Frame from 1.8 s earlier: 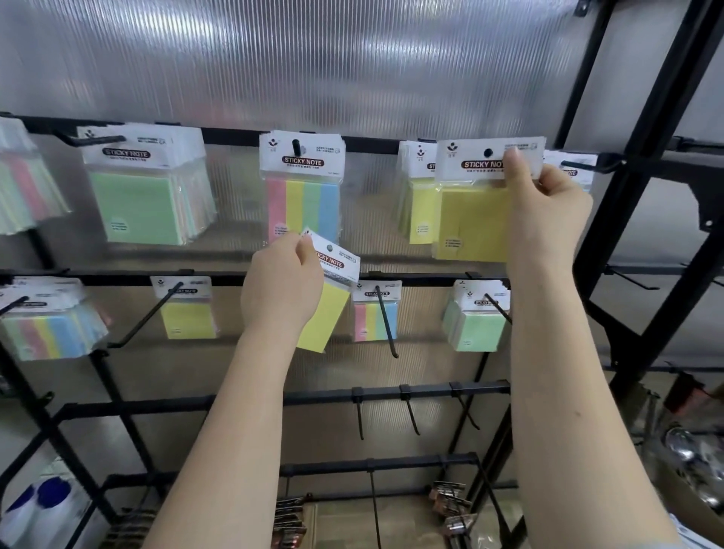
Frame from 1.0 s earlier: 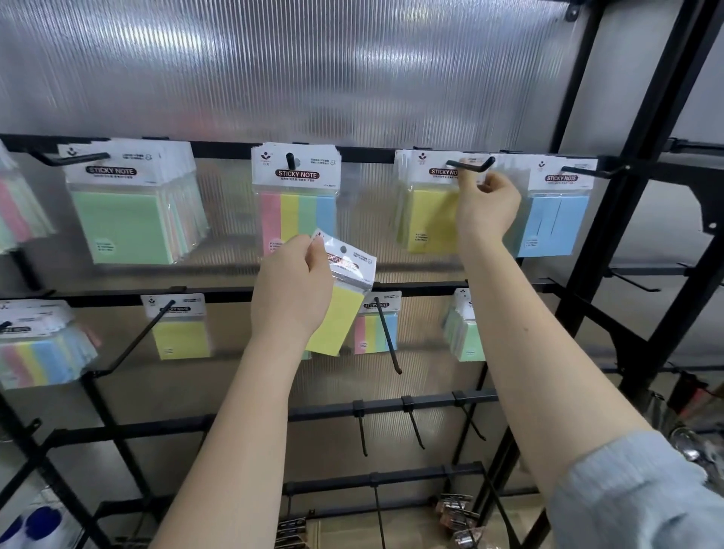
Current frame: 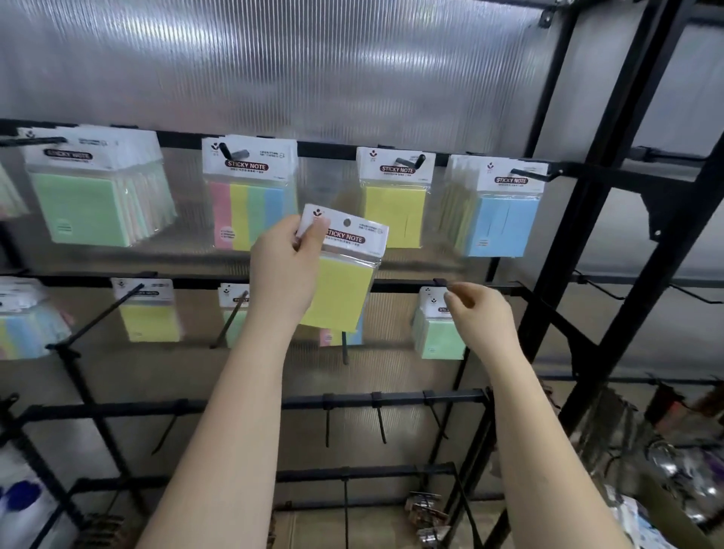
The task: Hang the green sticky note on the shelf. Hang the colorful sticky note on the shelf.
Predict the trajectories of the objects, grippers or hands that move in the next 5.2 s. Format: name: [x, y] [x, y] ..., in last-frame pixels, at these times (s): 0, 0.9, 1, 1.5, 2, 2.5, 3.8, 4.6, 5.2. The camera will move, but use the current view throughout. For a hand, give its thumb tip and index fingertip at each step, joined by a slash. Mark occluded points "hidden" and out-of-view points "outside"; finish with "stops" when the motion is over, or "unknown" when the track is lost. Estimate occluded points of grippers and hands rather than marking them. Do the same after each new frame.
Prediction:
yellow sticky note pack: [339, 269] [405, 212] [402, 213] [399, 204] stops
yellow sticky note pack: [148, 311] [148, 311] [148, 311] [148, 311] [148, 311] hidden [148, 314] [102, 345] [43, 377]
green sticky note pack: [235, 315] [235, 315] [235, 315] [235, 315] [235, 315] [235, 315] [235, 315] [243, 318] [226, 343]
left hand: [321, 212]/[308, 251] [390, 158]/[383, 198] [389, 162]/[382, 199] [384, 164]/[369, 179] [316, 217]/[323, 229] [139, 269]/[148, 280] [125, 309]/[122, 319] [95, 303]/[104, 317] [59, 319]/[54, 344]
right hand: [450, 291]/[444, 285] [460, 323]/[469, 330] [461, 323]/[456, 330] [452, 318]/[451, 299] [421, 326]/[418, 308] [304, 320]/[308, 310] [263, 310]/[272, 308] [266, 302]/[286, 305] [259, 320]/[244, 336]

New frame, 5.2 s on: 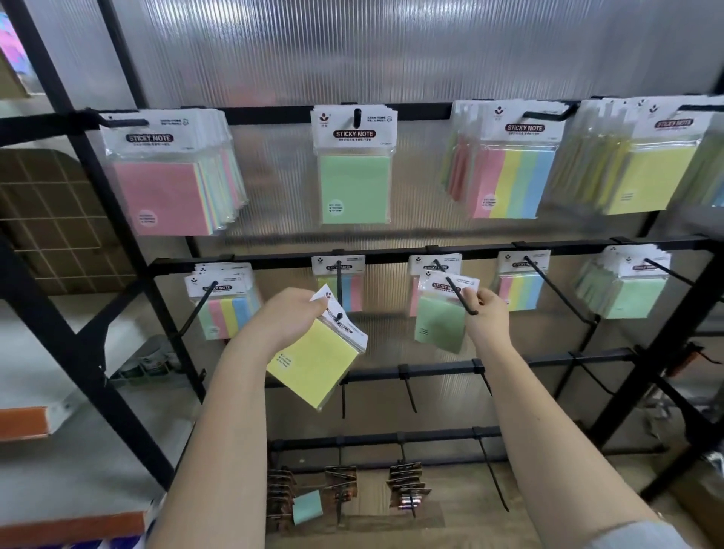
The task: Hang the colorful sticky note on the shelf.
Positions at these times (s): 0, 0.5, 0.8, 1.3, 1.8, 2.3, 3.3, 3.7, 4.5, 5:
yellow sticky note pack: [319, 349] [313, 354] [304, 349] [299, 329] [360, 299] [406, 290] [400, 280] [375, 285] [294, 287] [273, 287]
green sticky note pack: [443, 311] [477, 346] [485, 346] [502, 310] [562, 207] [565, 166] [518, 166] [562, 168] [380, 154] [366, 174]
left hand: [323, 296]/[322, 319] [308, 291]/[310, 317] [289, 286]/[296, 312] [274, 268]/[271, 298] [321, 234]/[315, 274] [356, 228]/[356, 269] [347, 218]/[351, 262] [328, 225]/[333, 264] [242, 230]/[263, 265] [219, 230]/[251, 250]
right hand: [470, 288]/[458, 304] [506, 306]/[497, 330] [512, 302]/[523, 339] [530, 264]/[532, 308] [614, 140]/[608, 171] [609, 98]/[610, 138] [558, 113]/[551, 130] [623, 97]/[613, 128] [393, 76]/[394, 111] [382, 102]/[394, 133]

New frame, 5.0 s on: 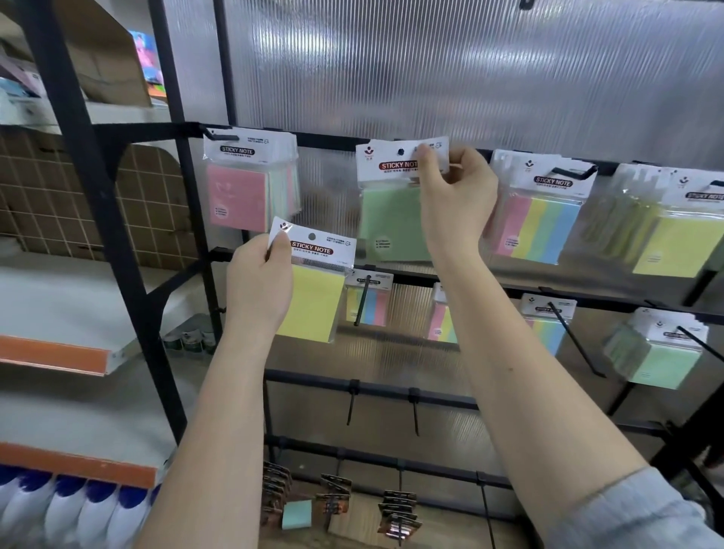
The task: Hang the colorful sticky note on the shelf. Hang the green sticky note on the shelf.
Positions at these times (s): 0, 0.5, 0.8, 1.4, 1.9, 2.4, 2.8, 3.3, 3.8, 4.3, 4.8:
yellow sticky note pack: [309, 281] [307, 280] [314, 275] [423, 287] [652, 318] outside outside [720, 235] [698, 226] stops
left hand: [275, 228]/[297, 249] [273, 227]/[290, 249] [281, 220]/[294, 246] [405, 231]/[394, 271] [646, 259]/[630, 308] outside outside outside/[713, 230] [718, 183]/[697, 212] [668, 200]/[648, 208] [617, 247]/[642, 255]
right hand: [424, 146]/[429, 171] [419, 151]/[420, 170] [444, 164]/[440, 169] [610, 300]/[585, 313] outside outside outside outside/[711, 325] [716, 328]/[703, 316] [714, 337]/[697, 331] [702, 352]/[697, 357]

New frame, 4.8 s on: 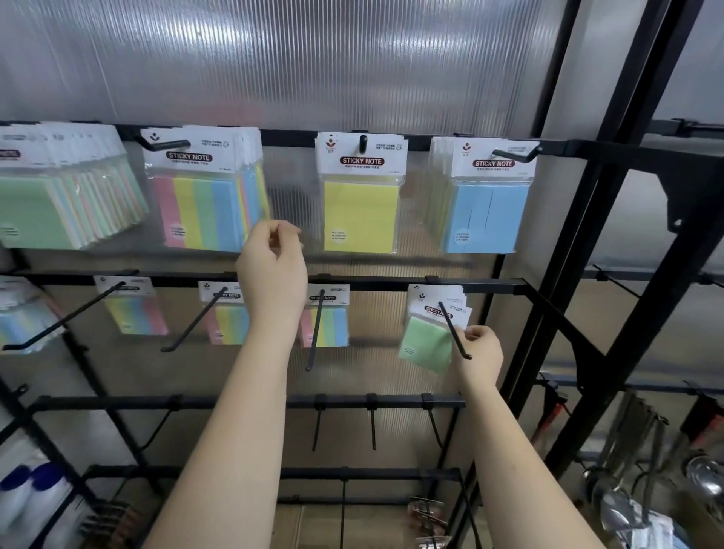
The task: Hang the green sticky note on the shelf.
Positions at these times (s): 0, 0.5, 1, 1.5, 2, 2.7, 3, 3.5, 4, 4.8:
green sticky note pack: [433, 336] [451, 361] [472, 396] [453, 361] [434, 338] [439, 342] [444, 345] [456, 374] [442, 379] [163, 359]
multicolor striped sticky note pack: [325, 317] [325, 317] [325, 317] [325, 317] [326, 315] [328, 325] [321, 333] [310, 397] [266, 406] outside
left hand: [282, 226]/[301, 232] [277, 271]/[296, 278] [278, 304]/[296, 308] [297, 311]/[307, 312] [298, 313]/[300, 310] [313, 309]/[317, 333] [299, 309]/[303, 331] [282, 354]/[280, 385] [233, 349]/[237, 391] outside
right hand: [458, 325]/[459, 330] [475, 337]/[467, 359] [501, 350]/[514, 379] [481, 316]/[482, 343] [459, 296]/[453, 321] [465, 302]/[461, 329] [469, 302]/[464, 328] [486, 329]/[482, 357] [469, 324]/[461, 362] [157, 308]/[178, 357]

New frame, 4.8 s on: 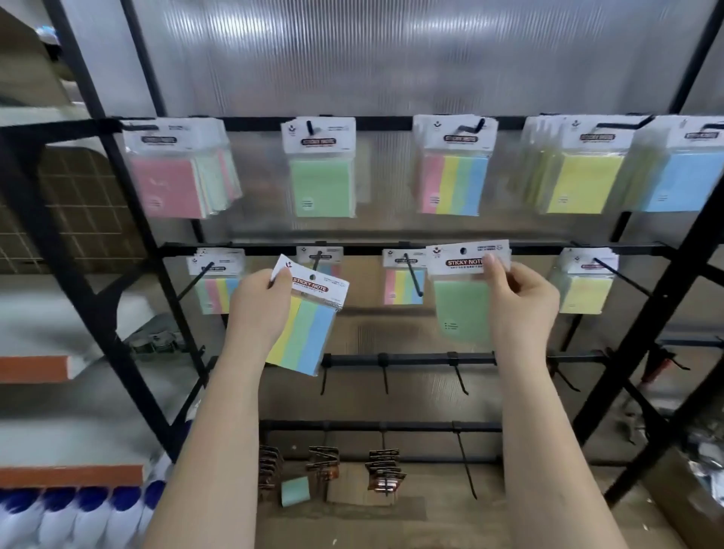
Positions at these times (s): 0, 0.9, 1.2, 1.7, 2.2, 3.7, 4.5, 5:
green sticky note pack: [467, 293] [329, 168] [318, 168] stops
multicolor striped sticky note pack: [302, 317] [229, 273] [224, 266] [221, 264] [224, 274] [461, 180] [464, 175] [462, 168]
left hand: [280, 267]/[282, 294] [200, 229]/[205, 267] [196, 223]/[209, 255] [190, 220]/[212, 241] [190, 227]/[213, 251] [452, 128]/[450, 156] [457, 131]/[459, 149] [455, 138]/[436, 148]
right hand: [489, 251]/[486, 290] [331, 123]/[327, 148] [324, 123]/[320, 153] [332, 132]/[337, 156] [383, 166]/[378, 169] [531, 265]/[523, 255] [533, 275]/[522, 265] [530, 268]/[520, 262]

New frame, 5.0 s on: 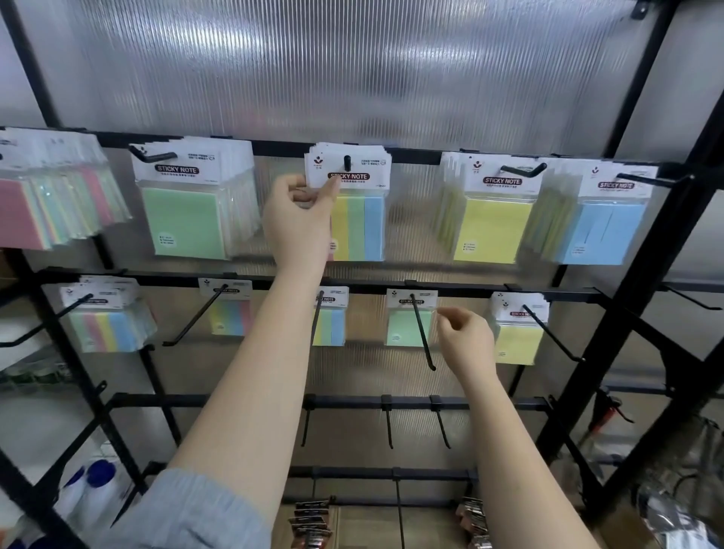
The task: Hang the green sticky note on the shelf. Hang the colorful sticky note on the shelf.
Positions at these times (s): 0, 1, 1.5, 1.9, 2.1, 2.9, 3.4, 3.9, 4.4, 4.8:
green split sticky note pack: [409, 319] [406, 325] [418, 361] [432, 397] [440, 407] [435, 359] [433, 362] [442, 380] [438, 389] [436, 389]
multicolor striped sticky note pack: [330, 317] [330, 317] [330, 317] [330, 317] [330, 317] [327, 315] [336, 318] [328, 325] [321, 350] [311, 379]
left hand: [336, 172]/[317, 181] [270, 295]/[288, 292] [266, 309]/[283, 309] [272, 329]/[287, 327] [278, 331]/[292, 329] [301, 313]/[308, 321] [319, 309]/[320, 324] [305, 309]/[308, 326] [289, 324]/[292, 346] [285, 335]/[268, 367]
right hand: [445, 316]/[439, 307] [421, 313]/[420, 320] [441, 335]/[431, 351] [452, 354]/[458, 384] [461, 355]/[468, 392] [456, 306]/[470, 338] [455, 308]/[467, 343] [464, 322]/[464, 358] [468, 330]/[483, 372] [470, 329]/[484, 375]

